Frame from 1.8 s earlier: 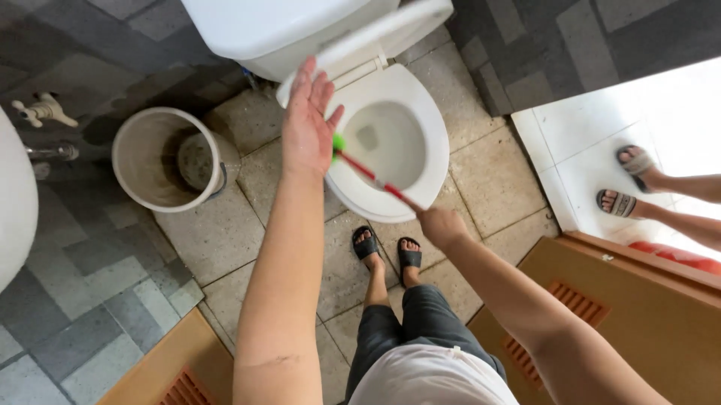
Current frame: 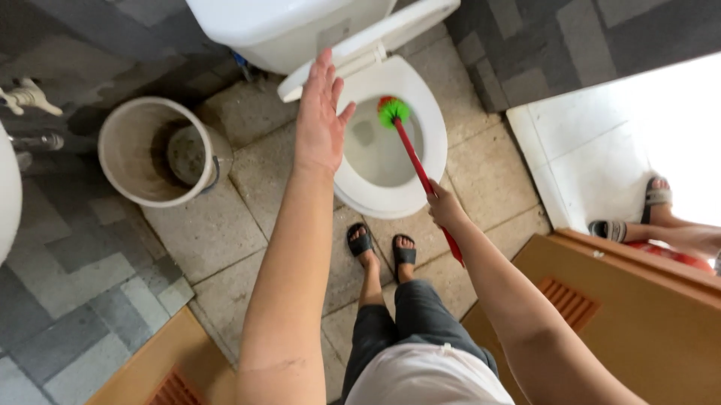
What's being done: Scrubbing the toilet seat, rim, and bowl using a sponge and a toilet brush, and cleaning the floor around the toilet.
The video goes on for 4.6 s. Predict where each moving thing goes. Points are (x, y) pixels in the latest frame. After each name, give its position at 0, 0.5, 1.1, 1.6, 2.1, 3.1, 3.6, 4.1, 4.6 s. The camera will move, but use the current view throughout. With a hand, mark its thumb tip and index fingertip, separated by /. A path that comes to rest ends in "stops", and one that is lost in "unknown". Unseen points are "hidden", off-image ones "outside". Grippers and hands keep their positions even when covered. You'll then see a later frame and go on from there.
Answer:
red-handled toilet brush with green bristles: (418, 169) (408, 165) (405, 173) (398, 200) (407, 222) (450, 173) (430, 157) (405, 157) (398, 159)
white toilet lid: (372, 43) (375, 46) (376, 44) (371, 57) (366, 66) (354, 74) (356, 62) (344, 62) (354, 62)
left hand: (312, 68)/(328, 47) (316, 82)/(330, 60) (307, 79)/(324, 58) (315, 92)/(328, 68) (314, 96)/(328, 75) (312, 102)/(325, 78) (306, 101)/(323, 76) (298, 99)/(314, 73) (291, 100)/(309, 78)
right hand: (428, 199)/(428, 176) (423, 195)/(418, 178) (416, 200)/(410, 181) (426, 230)/(414, 209) (445, 269)/(433, 243) (497, 223)/(486, 207) (474, 198)/(457, 180) (431, 197)/(421, 174) (410, 203)/(404, 180)

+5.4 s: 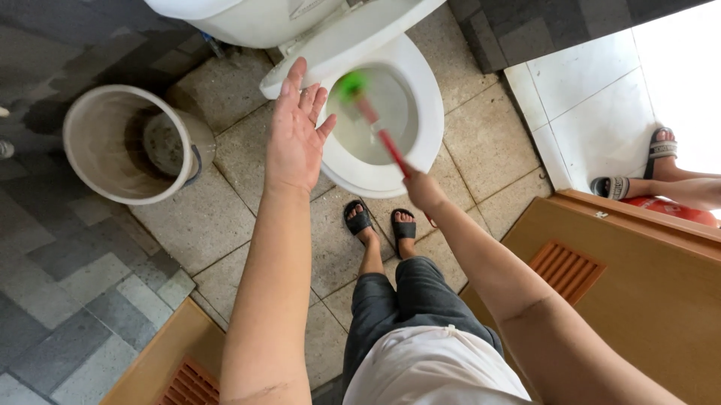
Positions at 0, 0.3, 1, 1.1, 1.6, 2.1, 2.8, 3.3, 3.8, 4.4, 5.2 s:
red-handled toilet brush with green bristles: (386, 142) (385, 171) (435, 127) (425, 101) (388, 162) (380, 158) (389, 128) (408, 134) (424, 149) (421, 188) (402, 127)
white toilet lid: (355, 36) (311, 20) (305, 14) (307, 22) (317, 13) (291, 23) (302, 17) (295, 11) (344, 24) (337, 7) outside
left hand: (285, 84)/(300, 57) (233, 31)/(240, 2) (301, 55)/(302, 18) (303, 67)/(302, 26) (301, 78)/(304, 41) (319, 74)/(323, 44) (309, 77)/(310, 44) (304, 75)/(307, 43) (322, 82)/(323, 56) (307, 67)/(295, 38) (300, 54)/(302, 31)
right hand: (405, 181)/(400, 162) (410, 203)/(401, 184) (470, 147)/(470, 143) (466, 126)/(432, 105) (426, 184)/(405, 171) (423, 177)/(396, 159) (428, 163)/(410, 147) (424, 166)/(422, 153) (439, 186)/(437, 170) (457, 218)/(437, 195) (419, 159)/(416, 144)

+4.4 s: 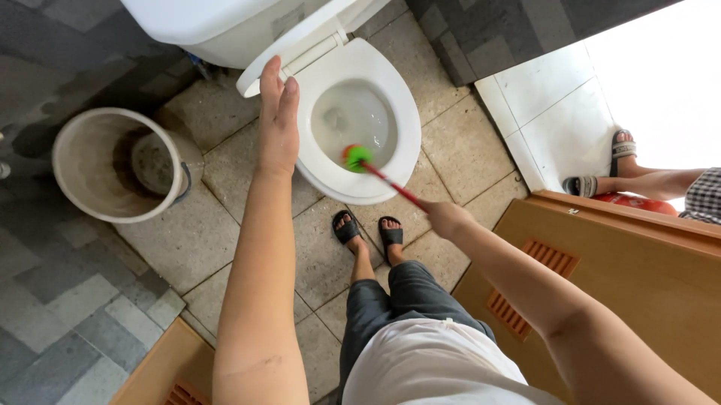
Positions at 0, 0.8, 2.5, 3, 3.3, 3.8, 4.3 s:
red-handled toilet brush with green bristles: (400, 191) (380, 138) (365, 158) (377, 147) (363, 168) (356, 169) (384, 137)
white toilet lid: (312, 34) (326, 14) outside (338, 4) (345, 11) (344, 3) (348, 15)
left hand: (289, 84)/(277, 61) (283, 73)/(283, 55) (285, 56)/(284, 45) (279, 63)/(272, 49) (286, 76)/(282, 62) (288, 72)/(279, 56) (295, 74)/(286, 61)
right hand: (434, 217)/(415, 198) (397, 166)/(393, 153) (403, 173)/(379, 178) (395, 179)/(384, 173) (383, 190)/(375, 183) (375, 186)/(370, 176) (404, 163)/(396, 148)

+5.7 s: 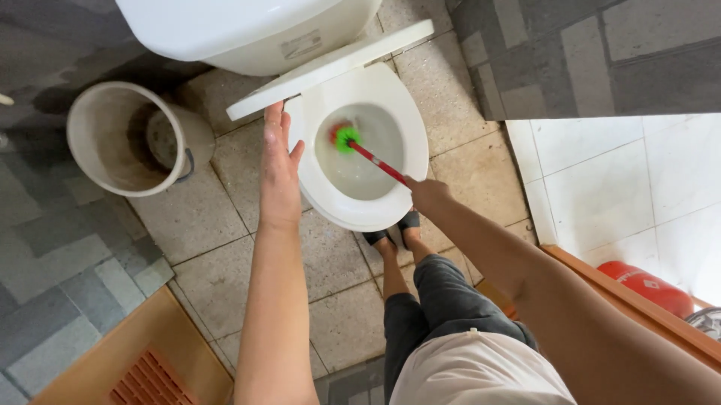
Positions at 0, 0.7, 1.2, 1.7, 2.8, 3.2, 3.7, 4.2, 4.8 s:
red-handled toilet brush with green bristles: (383, 165) (371, 193) (375, 174) (379, 180) (420, 175) (410, 158) (401, 165) (381, 184) (393, 158)
white toilet lid: (330, 69) (331, 65) (331, 61) (333, 65) (334, 77) (337, 74) (339, 81) (347, 98) (327, 48)
left hand: (265, 133)/(279, 102) (255, 124)/(273, 94) (256, 134)/(274, 97) (263, 130)/(279, 94) (269, 146)/(285, 109) (274, 154)/(287, 109) (259, 151)/(271, 111) (292, 162)/(281, 131) (265, 91)/(262, 64)
right hand: (413, 198)/(404, 187) (385, 219)/(383, 201) (382, 204)/(385, 192) (387, 213)/(392, 195) (439, 202)/(428, 189) (411, 186)/(418, 170) (419, 196)/(415, 180) (391, 203)/(392, 191) (407, 182)/(410, 183)

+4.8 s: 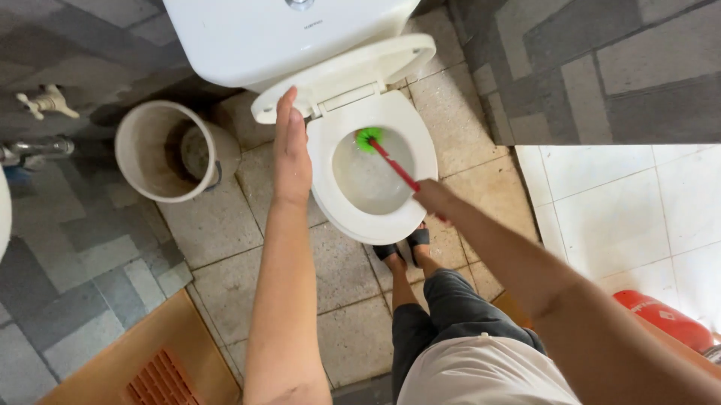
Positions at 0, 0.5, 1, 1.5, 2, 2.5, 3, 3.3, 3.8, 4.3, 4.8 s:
red-handled toilet brush with green bristles: (401, 172) (406, 186) (397, 213) (380, 189) (389, 189) (396, 188) (415, 192) (381, 232) (419, 214) (402, 217) (394, 225)
left hand: (291, 111)/(289, 89) (287, 98)/(288, 77) (301, 105)/(304, 82) (290, 117)/(296, 93) (302, 209)/(307, 182) (364, 322)/(352, 314) (336, 353)/(327, 348) (336, 349)/(329, 339) (346, 350)/(337, 339) (91, 383)/(48, 386) outside
right hand: (413, 195)/(417, 196) (419, 217)/(419, 200) (417, 222)/(415, 223) (413, 218)/(398, 204) (396, 222)/(394, 206) (416, 226)/(406, 208) (421, 222)/(421, 206) (391, 253)/(388, 244) (439, 236)/(431, 223) (421, 239)/(416, 224) (407, 250)/(407, 234)

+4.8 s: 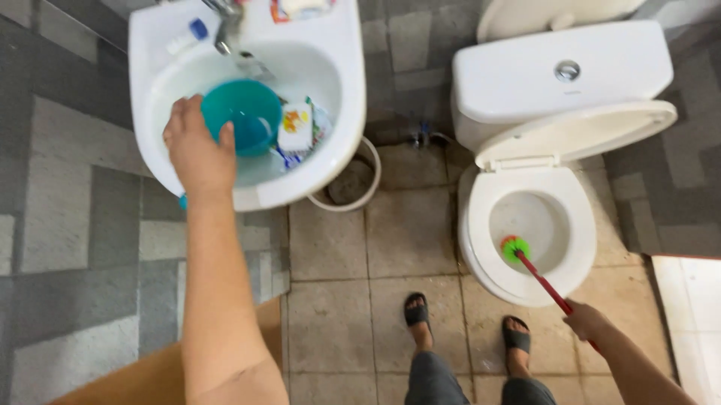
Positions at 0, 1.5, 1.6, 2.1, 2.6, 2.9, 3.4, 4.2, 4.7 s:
red-handled toilet brush with green bristles: (550, 289) (524, 294) (526, 292) (533, 290) (550, 293) (550, 289) (558, 282) (566, 286) (595, 294)
teal plastic water dipper: (239, 118) (239, 118) (239, 118) (234, 108) (262, 110) (246, 113) (375, 206) (461, 282) (542, 309)
left hand: (227, 124)/(199, 97) (213, 3)/outside (201, 64)/(173, 63) (230, 166)/(221, 170) (253, 169)/(238, 176) (247, 178)/(234, 184) (356, 283)/(349, 277) (458, 323)/(447, 316) (537, 348)/(532, 338)
right hand: (565, 318)/(562, 303) (521, 321)/(519, 324) (520, 316)/(520, 322) (532, 316)/(533, 320) (553, 321)/(562, 316) (551, 319)/(562, 312) (564, 313)/(567, 304) (582, 322)/(582, 311) (612, 333)/(611, 320)

